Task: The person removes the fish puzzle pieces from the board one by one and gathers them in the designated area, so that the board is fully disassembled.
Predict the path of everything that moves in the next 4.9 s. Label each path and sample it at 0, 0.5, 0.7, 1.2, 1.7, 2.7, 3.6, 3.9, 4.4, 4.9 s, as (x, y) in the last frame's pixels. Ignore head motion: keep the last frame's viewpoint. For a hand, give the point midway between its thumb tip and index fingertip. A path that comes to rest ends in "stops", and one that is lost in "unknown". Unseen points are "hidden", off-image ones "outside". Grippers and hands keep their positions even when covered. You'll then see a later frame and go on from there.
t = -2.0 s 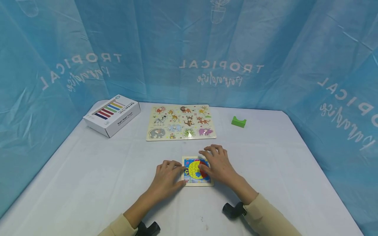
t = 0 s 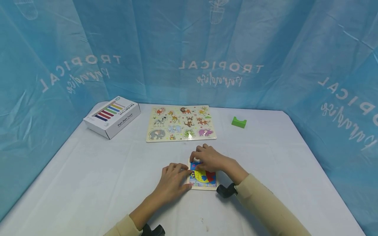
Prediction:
blue and pink corner puzzle piece: (195, 165) (195, 166) (195, 166) (195, 165) (195, 165) (195, 165) (195, 164) (195, 165) (197, 164) (219, 161)
right hand: (189, 165) (190, 165) (190, 165) (190, 165) (190, 164) (192, 164) (192, 164) (192, 165) (196, 163) (216, 160)

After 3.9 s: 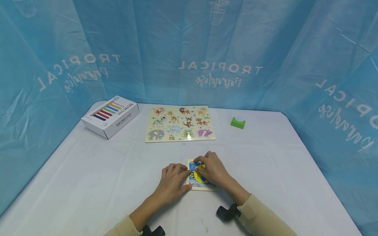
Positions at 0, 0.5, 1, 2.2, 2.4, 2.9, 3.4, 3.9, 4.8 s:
blue and pink corner puzzle piece: (194, 165) (197, 164) (219, 161) (233, 162) stops
left hand: (188, 178) (188, 178) (188, 178) (188, 178) (188, 178) (195, 179) stops
right hand: (191, 165) (195, 163) (216, 160) (230, 161) (228, 161) (210, 163) (198, 164) (196, 167) (196, 167)

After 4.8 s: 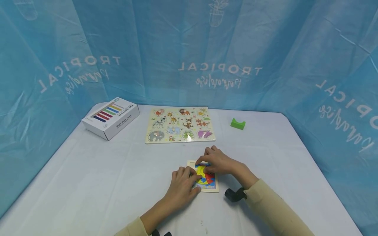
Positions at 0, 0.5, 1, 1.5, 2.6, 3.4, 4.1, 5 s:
yellow, red and blue edge puzzle piece: (201, 167) (201, 167) (201, 167) (201, 167) (201, 167) (230, 164) (242, 163) (242, 163)
right hand: (196, 168) (196, 167) (200, 166) (200, 166) (200, 166) (228, 164) (241, 162) (241, 161)

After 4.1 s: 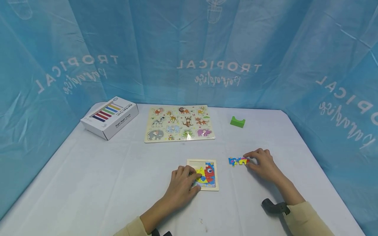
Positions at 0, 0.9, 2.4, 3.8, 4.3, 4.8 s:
right hand: (241, 161) (240, 160) (204, 167) (205, 167) (208, 164) (208, 164)

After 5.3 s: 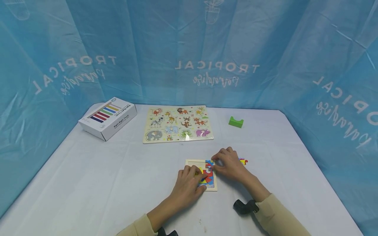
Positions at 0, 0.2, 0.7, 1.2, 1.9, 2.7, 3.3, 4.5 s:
blue and red corner puzzle piece: (210, 164) (218, 162) (244, 161) (252, 162) stops
left hand: (202, 180) (203, 180) (203, 180) (202, 180) (203, 180) (189, 175) (185, 172) unknown
right hand: (208, 164) (215, 162) (241, 160) (250, 161) (250, 161) (217, 165) (193, 172) (189, 174)

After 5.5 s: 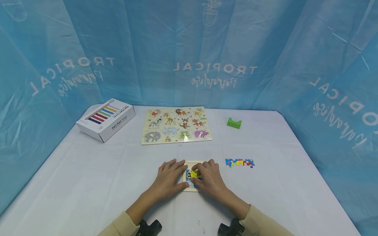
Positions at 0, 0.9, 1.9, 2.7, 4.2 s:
yellow fish tail puzzle piece: (191, 174) (202, 173) (233, 171) stops
right hand: (188, 174) (198, 172) (230, 172) (230, 172) (196, 174)

